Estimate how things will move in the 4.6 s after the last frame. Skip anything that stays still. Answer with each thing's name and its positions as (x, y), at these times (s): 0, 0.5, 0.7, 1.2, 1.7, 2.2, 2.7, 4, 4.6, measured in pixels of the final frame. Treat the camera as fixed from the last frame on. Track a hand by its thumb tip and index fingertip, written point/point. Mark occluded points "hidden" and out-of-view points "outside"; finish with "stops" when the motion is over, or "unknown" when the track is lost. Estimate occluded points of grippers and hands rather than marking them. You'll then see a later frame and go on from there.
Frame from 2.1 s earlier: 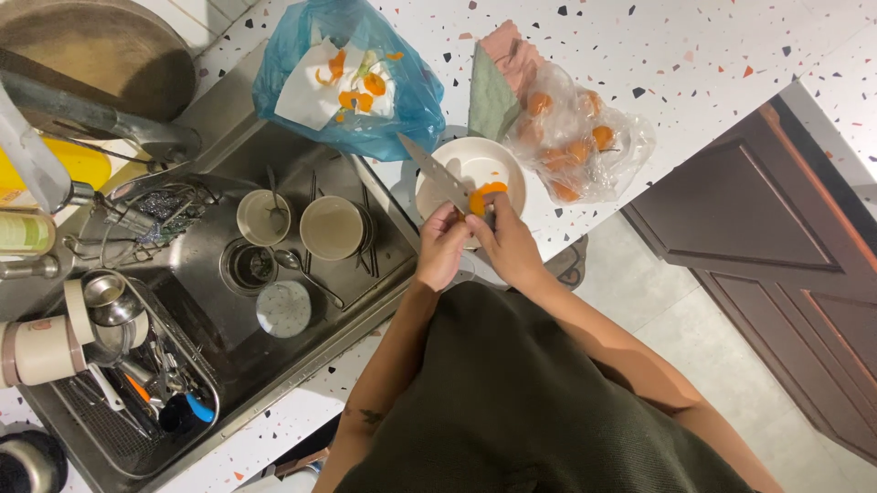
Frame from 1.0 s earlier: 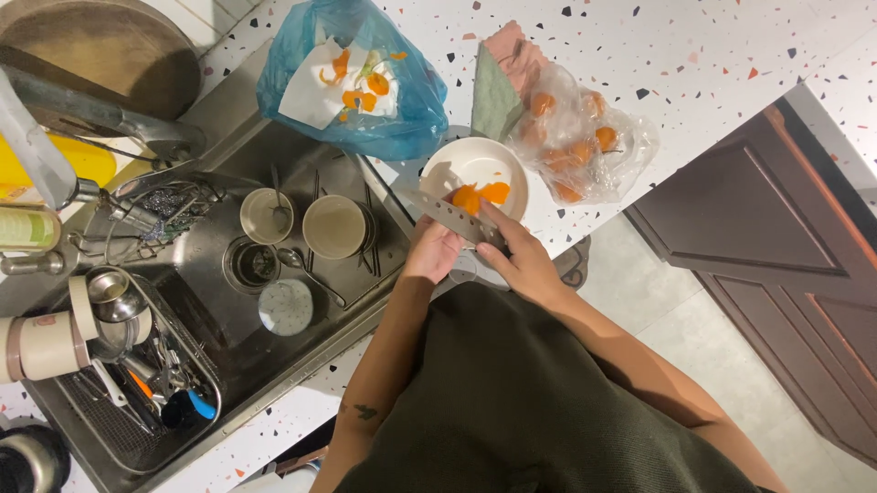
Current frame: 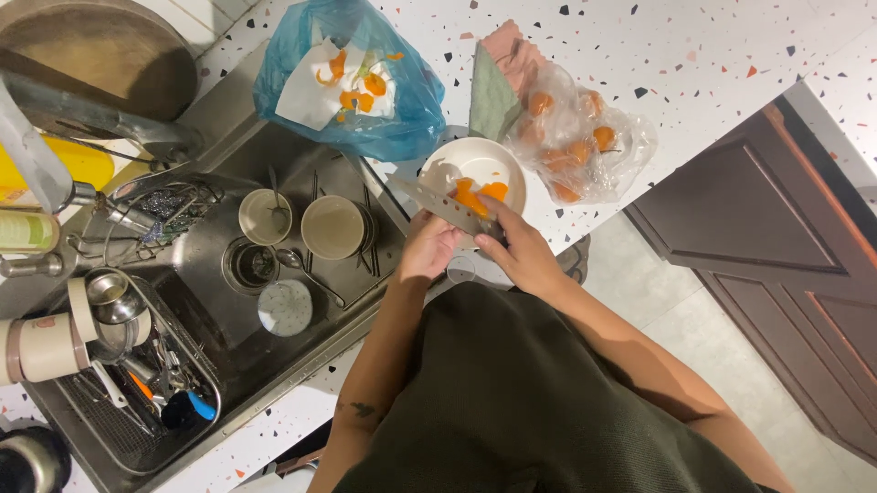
black-handled knife with perforated blade: (470, 223) (469, 213) (473, 218) (476, 205) (489, 205) (471, 223) (476, 218) (474, 226) (471, 223)
peeled orange fruit: (465, 196) (473, 206) (467, 207) (468, 217) (458, 201) (462, 204) (466, 203) stops
left hand: (457, 206)/(456, 197) (468, 218)/(467, 212) (455, 213)/(454, 209) (467, 218)/(466, 206) (466, 216)/(459, 199) (473, 220)/(460, 189) (457, 202)/(463, 190) (457, 209)/(452, 195) (465, 206)/(461, 193)
right hand: (478, 236)/(483, 198) (478, 224)/(482, 199) (490, 225)/(482, 202) (491, 210)/(486, 207) (502, 204)/(491, 198) (481, 232)/(477, 206) (492, 222)/(478, 206) (487, 239)/(479, 210) (480, 233)/(483, 213)

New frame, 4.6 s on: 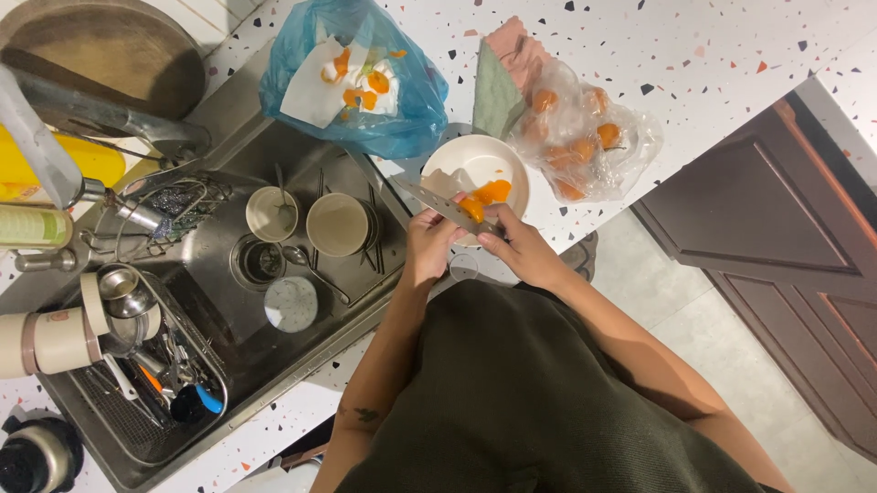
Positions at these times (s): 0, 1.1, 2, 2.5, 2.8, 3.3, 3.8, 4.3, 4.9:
black-handled knife with perforated blade: (471, 225) (467, 218) (464, 204) (467, 215) (474, 211) (469, 216) (465, 218) (459, 205) (492, 191)
left hand: (466, 207)/(462, 194) (459, 203)/(457, 182) (473, 213)/(469, 191) (463, 206)/(470, 188) (484, 216)/(461, 184) (473, 209)/(478, 200) (472, 209)/(473, 211) (468, 218)/(467, 216) (468, 218)/(475, 197)
right hand: (480, 234)/(484, 214) (477, 229)/(476, 201) (476, 216)/(480, 208) (479, 223)/(474, 198) (485, 217)/(475, 202) (480, 221)/(477, 193) (474, 228)/(475, 199) (464, 218)/(474, 200) (504, 191)/(499, 194)

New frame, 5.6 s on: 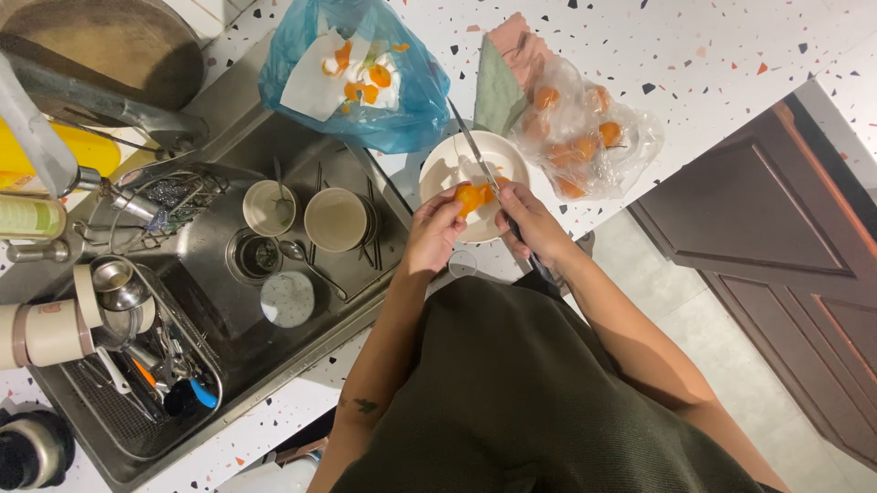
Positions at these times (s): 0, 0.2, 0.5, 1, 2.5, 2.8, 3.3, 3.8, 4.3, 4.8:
black-handled knife with perforated blade: (496, 190) (493, 196) (468, 209) (463, 206) (488, 208) (489, 210) (491, 209) (499, 206) stops
right hand: (510, 183)/(499, 188) (505, 195)/(494, 186) (475, 223)/(481, 188) (467, 223)/(475, 187) (507, 194)/(488, 230) (509, 197)/(486, 231) (499, 201)/(484, 202) (520, 189)/(501, 231) (516, 194)/(503, 232) (519, 196)/(500, 232)

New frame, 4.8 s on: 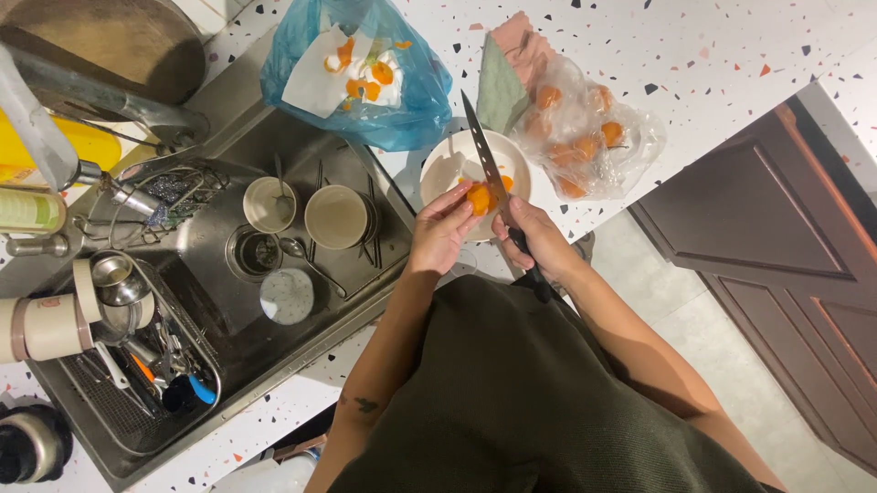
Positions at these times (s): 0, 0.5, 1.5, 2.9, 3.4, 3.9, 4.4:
black-handled knife with perforated blade: (499, 199) (479, 219) (459, 211) (552, 203) (494, 211) (494, 212) (491, 204)
peeled orange fruit: (478, 199) (473, 196) (466, 194) hidden (496, 186) stops
left hand: (470, 205)/(465, 181) (466, 209)/(463, 195) (459, 199)/(456, 187) (467, 180)/(471, 183) (486, 182)/(490, 169) (491, 205)/(484, 171) (494, 201)/(491, 176)
right hand: (520, 195)/(500, 232) (492, 223)/(484, 196) (472, 230)/(478, 195) (561, 205)/(555, 186) (502, 227)/(508, 184) (504, 230)/(503, 192) (505, 223)/(498, 189)

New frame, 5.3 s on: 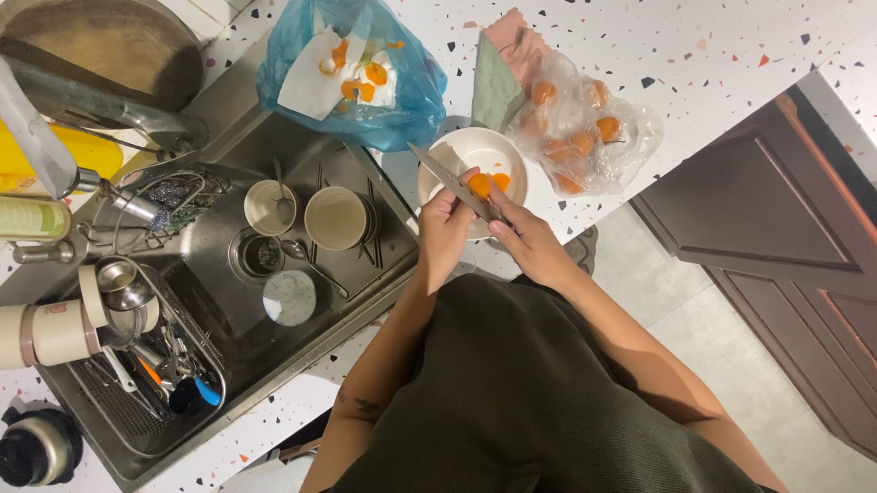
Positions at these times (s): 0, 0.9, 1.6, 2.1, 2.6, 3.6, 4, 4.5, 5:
black-handled knife with perforated blade: (478, 205) (471, 198) (465, 198) (459, 195) (457, 192) (479, 196) (482, 193) (493, 189) (523, 187)
peeled orange fruit: (478, 185) (478, 187) (474, 189) (473, 191) (472, 192) (473, 204) (477, 205) (486, 262) (486, 262)
left hand: (473, 195)/(475, 172) (474, 191)/(484, 183) (468, 192)/(476, 180) (470, 194)/(477, 184) (469, 196)/(476, 186) (472, 201)/(476, 189) (475, 203)/(479, 193) (451, 167)/(447, 153) (467, 256)/(478, 254)
right hand: (494, 225)/(492, 188) (486, 218)/(487, 181) (477, 216)/(484, 186) (473, 213)/(483, 191) (468, 208)/(482, 196) (487, 194)/(483, 191) (488, 185)/(487, 187) (489, 164)/(497, 157) (525, 165)/(516, 168)

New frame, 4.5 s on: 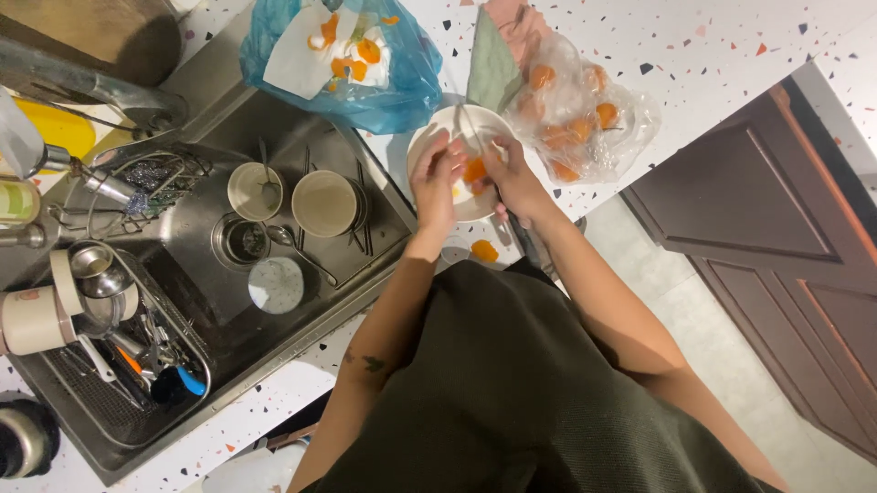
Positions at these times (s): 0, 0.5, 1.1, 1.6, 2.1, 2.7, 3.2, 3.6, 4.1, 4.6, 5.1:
black-handled knife with perforated blade: (493, 175) (525, 173) (496, 165) (672, 102) (639, 97) (666, 96) (686, 100) (623, 71) (361, 186) (356, 195) (334, 202)
peeled orange fruit: (484, 251) (484, 251) (431, 188) (384, 132) (360, 95) stops
small yellow-orange fruit: (606, 115) (606, 115) (606, 115) (606, 115) (617, 116) (640, 110) (647, 117) (566, 118) (332, 237) (322, 241) (299, 242)
small orange fruit: (580, 129) (580, 129) (580, 129) (580, 129) (582, 126) (584, 123) (587, 123) (479, 126) (196, 225) (218, 228) (214, 241)
left hand: (451, 152)/(447, 137) (465, 244)/(477, 242) (487, 231)/(491, 249) (386, 125)/(397, 126) (512, 122)/(511, 95) (557, 156)/(545, 150) (584, 146)/(582, 114) (499, 152)/(468, 113) (182, 212)/(163, 208) (226, 206)/(195, 191) (278, 226)/(250, 209)
right hand: (490, 149)/(498, 143) (529, 151)/(518, 154) (501, 165)/(499, 151) (644, 145)/(680, 89) (610, 140)/(650, 76) (617, 127)/(697, 57) (637, 136)/(714, 78) (576, 132)/(614, 68) (352, 233)/(355, 158) (347, 237)/(351, 172) (319, 238)/(324, 174)

